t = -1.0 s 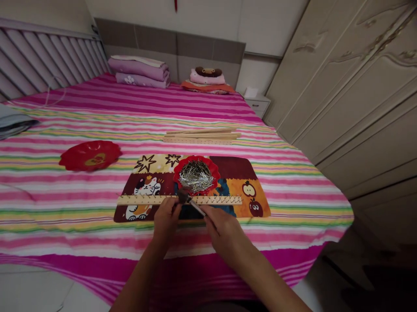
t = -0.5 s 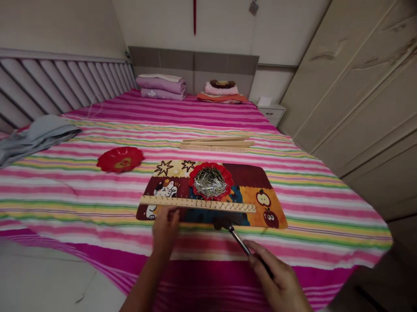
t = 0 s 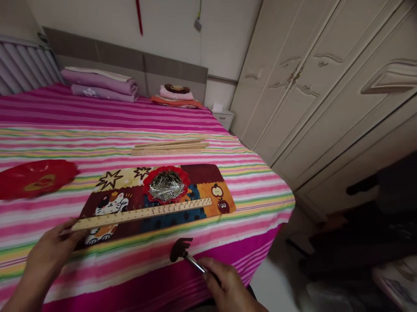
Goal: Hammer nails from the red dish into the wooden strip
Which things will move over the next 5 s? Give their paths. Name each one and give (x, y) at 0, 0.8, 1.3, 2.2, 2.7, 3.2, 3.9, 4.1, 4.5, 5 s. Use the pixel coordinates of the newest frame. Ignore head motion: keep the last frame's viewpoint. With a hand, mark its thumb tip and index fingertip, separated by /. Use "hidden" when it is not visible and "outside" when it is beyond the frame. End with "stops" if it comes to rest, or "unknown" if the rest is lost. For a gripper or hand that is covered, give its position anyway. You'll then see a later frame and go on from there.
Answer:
claw hammer with steel shaft and black grip: (195, 263) (190, 278) (217, 250) (218, 247) (218, 249) (218, 249) (205, 215) (208, 218) (220, 223) (217, 229)
wooden strip studded with nails: (167, 210) (183, 208) stops
right hand: (204, 272)/(193, 264) (202, 288)/(191, 285) (221, 254)/(218, 249) (221, 251)/(219, 248) (221, 252)/(219, 249) (221, 253)/(218, 248) (214, 224)/(206, 211) (217, 227)/(209, 214) (227, 236)/(222, 221) (224, 241)/(218, 226)

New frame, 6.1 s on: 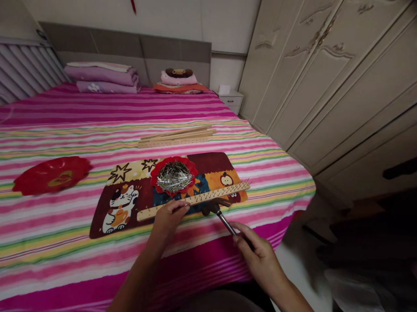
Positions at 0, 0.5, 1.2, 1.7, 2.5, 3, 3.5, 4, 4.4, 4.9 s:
claw hammer with steel shaft and black grip: (227, 225) (228, 226) (217, 214) (216, 214) (225, 224) (221, 227) (225, 223) (224, 225) (222, 222) (202, 210)
left hand: (188, 206)/(189, 205) (188, 199)/(187, 197) (191, 201)/(192, 201) (190, 204)/(193, 201) (176, 182)/(177, 183) (178, 180)/(180, 180) (178, 192)/(177, 191) (183, 202)/(184, 201) (185, 203)/(187, 202) (184, 205)/(188, 205)
right hand: (236, 237)/(229, 225) (236, 236)/(229, 225) (225, 223)/(217, 211) (223, 223)/(214, 209) (232, 234)/(225, 221) (228, 237)/(221, 224) (232, 233)/(226, 221) (231, 234)/(225, 223) (229, 230)/(222, 218) (212, 219)/(202, 206)

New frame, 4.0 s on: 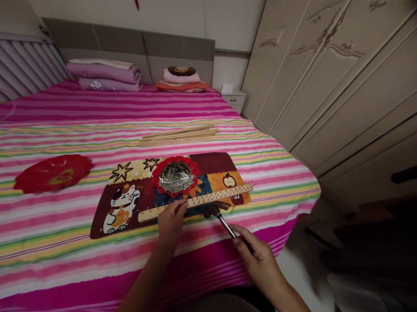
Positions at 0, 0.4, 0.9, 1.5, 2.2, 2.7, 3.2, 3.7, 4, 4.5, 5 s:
claw hammer with steel shaft and black grip: (227, 228) (225, 225) (204, 212) (223, 240) (222, 244) (221, 246) (222, 248) (222, 247) (215, 225) (207, 222) (222, 245)
left hand: (185, 203)/(186, 202) (187, 204)/(189, 204) (186, 206)/(189, 206) (175, 193)/(177, 191) (170, 183)/(172, 182) (180, 201)/(180, 198) (179, 204)/(180, 201) (180, 206)/(181, 204) (182, 206)/(184, 206) (181, 208)/(184, 207) (167, 188)/(168, 187)
right hand: (235, 238)/(229, 226) (233, 234)/(225, 222) (216, 222)/(205, 209) (229, 248)/(223, 240) (228, 251)/(221, 243) (226, 254)/(219, 246) (228, 256)/(220, 247) (228, 255)/(220, 246) (222, 234)/(214, 221) (215, 232)/(205, 218) (229, 254)/(221, 245)

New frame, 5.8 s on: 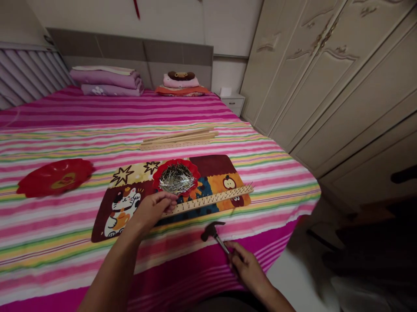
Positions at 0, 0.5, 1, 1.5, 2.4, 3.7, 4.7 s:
claw hammer with steel shaft and black grip: (223, 248) (224, 248) (224, 248) (220, 236) (216, 241) (222, 247) (205, 225)
left hand: (173, 198)/(177, 198) (176, 212)/(174, 208) (175, 208)/(176, 206) (177, 209)/(178, 208) (172, 210)/(174, 207) (169, 208)/(167, 208) (171, 213)/(172, 213)
right hand: (227, 253)/(222, 246) (228, 253)/(223, 245) (228, 253)/(223, 245) (227, 246)/(220, 236) (223, 249)/(214, 238) (226, 253)/(221, 246) (214, 235)/(204, 222)

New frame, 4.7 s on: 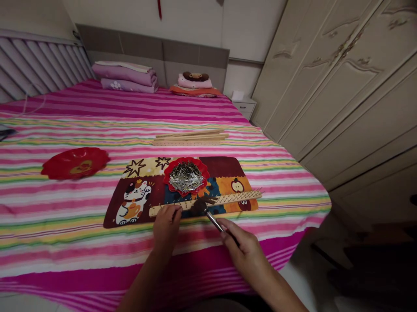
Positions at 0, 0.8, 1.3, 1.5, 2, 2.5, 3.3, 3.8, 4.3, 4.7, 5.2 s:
claw hammer with steel shaft and black grip: (216, 224) (228, 246) (229, 246) (229, 246) (229, 248) (230, 248) (216, 232) (192, 217) (229, 248) stops
left hand: (180, 208)/(181, 209) (177, 206)/(178, 205) (183, 186)/(184, 190) (183, 185)/(184, 189) (174, 206)/(177, 200) (173, 207)/(172, 205) (175, 208)/(177, 208) (172, 211)/(176, 210) (170, 195)/(173, 193) (183, 182)/(184, 184) (175, 186)/(173, 185)
right hand: (224, 234)/(215, 220) (234, 253)/(225, 242) (235, 250)/(228, 245) (235, 251)/(228, 245) (235, 252)/(229, 245) (235, 252)/(230, 245) (225, 244)/(216, 231) (203, 226)/(191, 212) (234, 254)/(227, 248) stops

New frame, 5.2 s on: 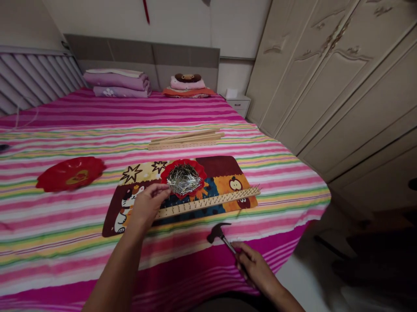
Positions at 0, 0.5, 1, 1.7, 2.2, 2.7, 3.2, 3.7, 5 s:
claw hammer with steel shaft and black grip: (230, 247) (229, 247) (229, 247) (188, 224) (196, 238) (226, 247) stops
left hand: (171, 190)/(169, 189) (162, 214)/(160, 213) (162, 213)/(160, 211) (164, 217)/(165, 214) (163, 217)/(165, 214) (179, 189)/(180, 188) (184, 186)/(185, 188) (174, 194)/(172, 196) (153, 215)/(152, 214)
right hand: (236, 252)/(230, 246) (235, 252)/(230, 247) (235, 253)/(230, 246) (198, 235)/(187, 221) (206, 245)/(193, 232) (232, 252)/(226, 246) stops

